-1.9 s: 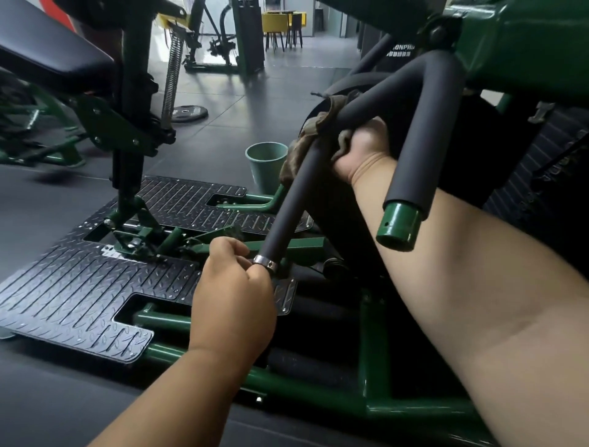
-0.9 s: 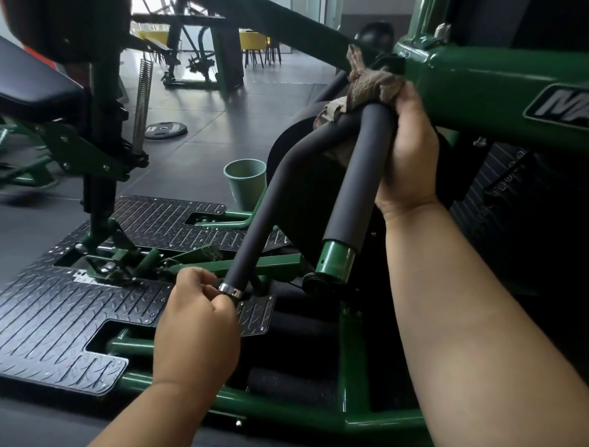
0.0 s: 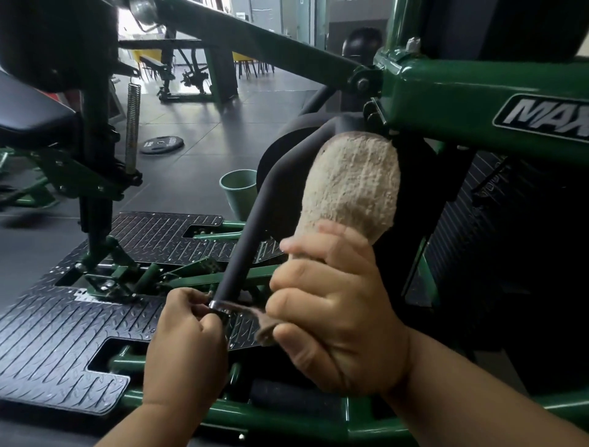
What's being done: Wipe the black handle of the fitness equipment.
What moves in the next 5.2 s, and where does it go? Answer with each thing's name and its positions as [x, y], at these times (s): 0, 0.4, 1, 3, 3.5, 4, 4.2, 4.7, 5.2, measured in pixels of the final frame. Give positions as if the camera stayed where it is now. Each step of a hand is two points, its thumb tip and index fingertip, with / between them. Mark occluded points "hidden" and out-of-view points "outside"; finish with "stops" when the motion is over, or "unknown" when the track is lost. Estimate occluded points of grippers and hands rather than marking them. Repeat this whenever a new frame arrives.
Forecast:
beige cleaning cloth: [348, 192] [333, 149] [306, 255] hidden [351, 174] [340, 150] [332, 138] [332, 139] [328, 151]
right hand: [283, 308]/[274, 302] [261, 243]/[316, 238] [253, 227]/[313, 222] [386, 133]/[352, 116] [386, 121]/[352, 121] [370, 142]/[381, 98] [339, 163]/[360, 109] [322, 180]/[366, 148] [318, 182]/[339, 129]

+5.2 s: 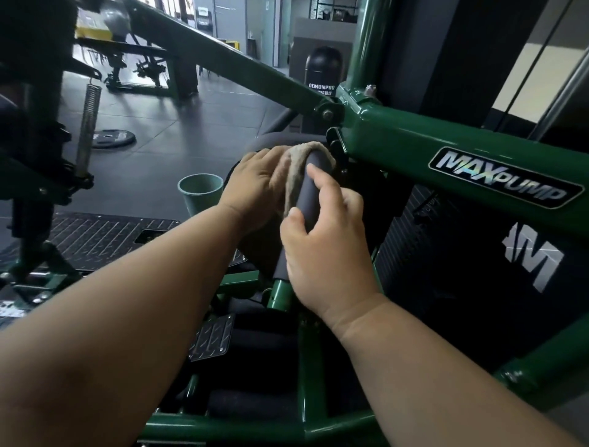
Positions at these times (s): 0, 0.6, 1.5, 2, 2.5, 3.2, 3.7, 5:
beige cleaning cloth: [296, 175] [270, 184] [240, 226] [234, 250] [223, 275] [212, 318] [211, 320] [148, 330]
left hand: [288, 159]/[292, 157] [276, 197]/[272, 158] [238, 249]/[222, 231] [251, 252]/[223, 229] [226, 273]/[204, 274] [205, 337]/[204, 340] [201, 337]/[201, 335] [150, 344]/[146, 358]
right hand: [292, 212]/[310, 165] [294, 217]/[270, 203] [294, 216]/[272, 216] [296, 214]/[273, 217] [295, 215]/[274, 221] [262, 231]/[273, 230] [215, 278]/[229, 266] [185, 286]/[196, 285]

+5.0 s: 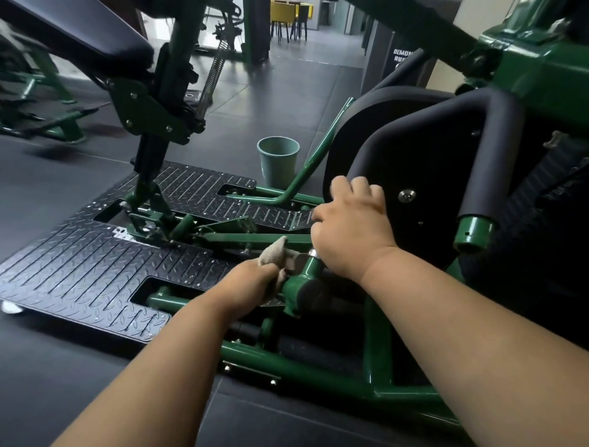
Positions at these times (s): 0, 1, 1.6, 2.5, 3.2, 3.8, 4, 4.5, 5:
beige cleaning cloth: [276, 260] [287, 262] [276, 263] [255, 269] [251, 274] [240, 298] [230, 302] [254, 279] [267, 271]
left hand: [278, 273]/[274, 284] [292, 261]/[286, 270] [268, 264]/[272, 275] [263, 276]/[264, 276] [262, 279]/[264, 263] [248, 314]/[227, 292] [232, 331]/[220, 303] [271, 300]/[252, 283] [253, 299]/[266, 271]
right hand: [322, 222]/[320, 226] [318, 218]/[318, 232] [319, 218]/[321, 232] [287, 246]/[290, 261] [289, 255]/[299, 265] [289, 256]/[296, 266] [287, 256]/[299, 265] [288, 258]/[300, 265] [266, 263]/[289, 270]

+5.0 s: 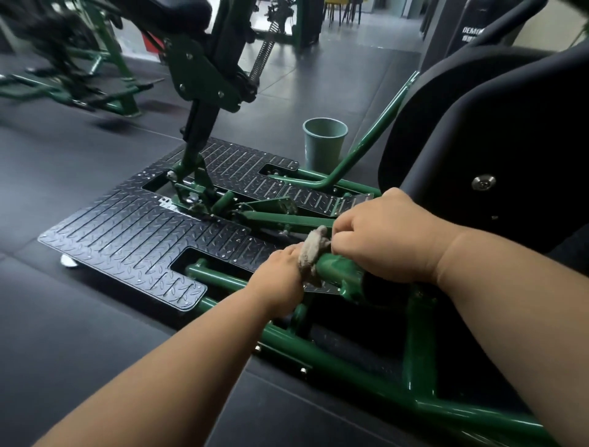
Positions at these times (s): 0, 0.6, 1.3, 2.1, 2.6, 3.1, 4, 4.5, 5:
beige cleaning cloth: [313, 251] [315, 247] [329, 205] hidden hidden [282, 289] [227, 278] [215, 277] [222, 283]
left hand: [295, 279]/[311, 251] [307, 278]/[320, 275] [328, 259]/[336, 252] [263, 279]/[267, 273] [225, 294]/[232, 290] [224, 289]/[231, 288] [195, 289]/[203, 286] [181, 290]/[188, 286] [181, 283]/[188, 281]
right hand: [327, 233]/[348, 248] [333, 221]/[339, 241] [336, 220]/[338, 198] unknown

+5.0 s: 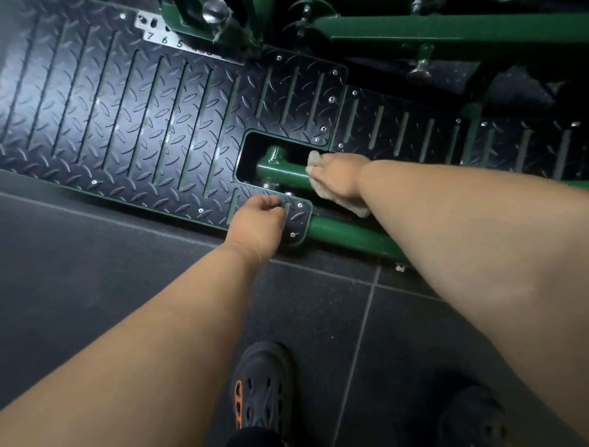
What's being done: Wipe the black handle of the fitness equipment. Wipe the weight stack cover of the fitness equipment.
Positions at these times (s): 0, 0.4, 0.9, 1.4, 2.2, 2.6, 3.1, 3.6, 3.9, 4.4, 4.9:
beige cleaning cloth: [327, 187] [356, 184] [377, 184] [509, 164] hidden hidden hidden hidden hidden hidden hidden
left hand: [279, 212]/[282, 200] [290, 218]/[292, 206] [291, 218]/[294, 205] [342, 227]/[339, 199] unknown
right hand: [311, 171]/[324, 170] [351, 201]/[357, 178] [364, 199]/[333, 178] [516, 227]/[541, 165] unknown

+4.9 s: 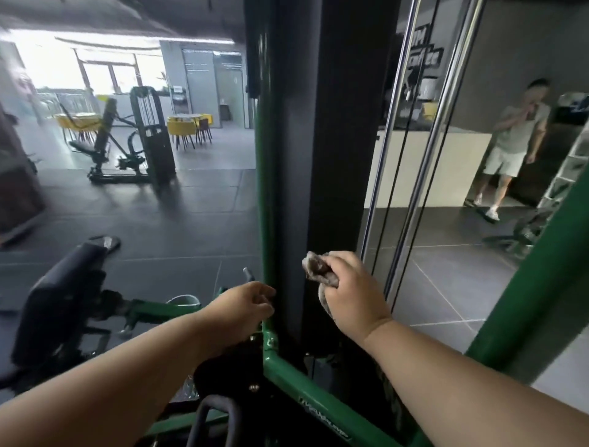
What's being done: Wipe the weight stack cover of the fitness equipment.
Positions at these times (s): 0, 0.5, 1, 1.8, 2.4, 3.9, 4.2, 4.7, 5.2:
beige cleaning cloth: [319, 272] [286, 280] [279, 325] [280, 197] [281, 148] [278, 151] [279, 75] [280, 68] outside
left hand: [269, 310]/[275, 294] [260, 280]/[265, 271] [259, 320]/[261, 313] [257, 268]/[263, 258] [260, 252]/[267, 244] [265, 174]/[254, 174] [269, 167]/[255, 163] [277, 149]/[260, 147] [277, 151]/[261, 146]
right hand: [330, 285]/[321, 261] [296, 297]/[284, 283] [286, 339]/[277, 326] [294, 209]/[281, 192] [286, 168]/[288, 137] [299, 164]/[287, 143] [295, 92]/[283, 64] [293, 92]/[283, 62] outside

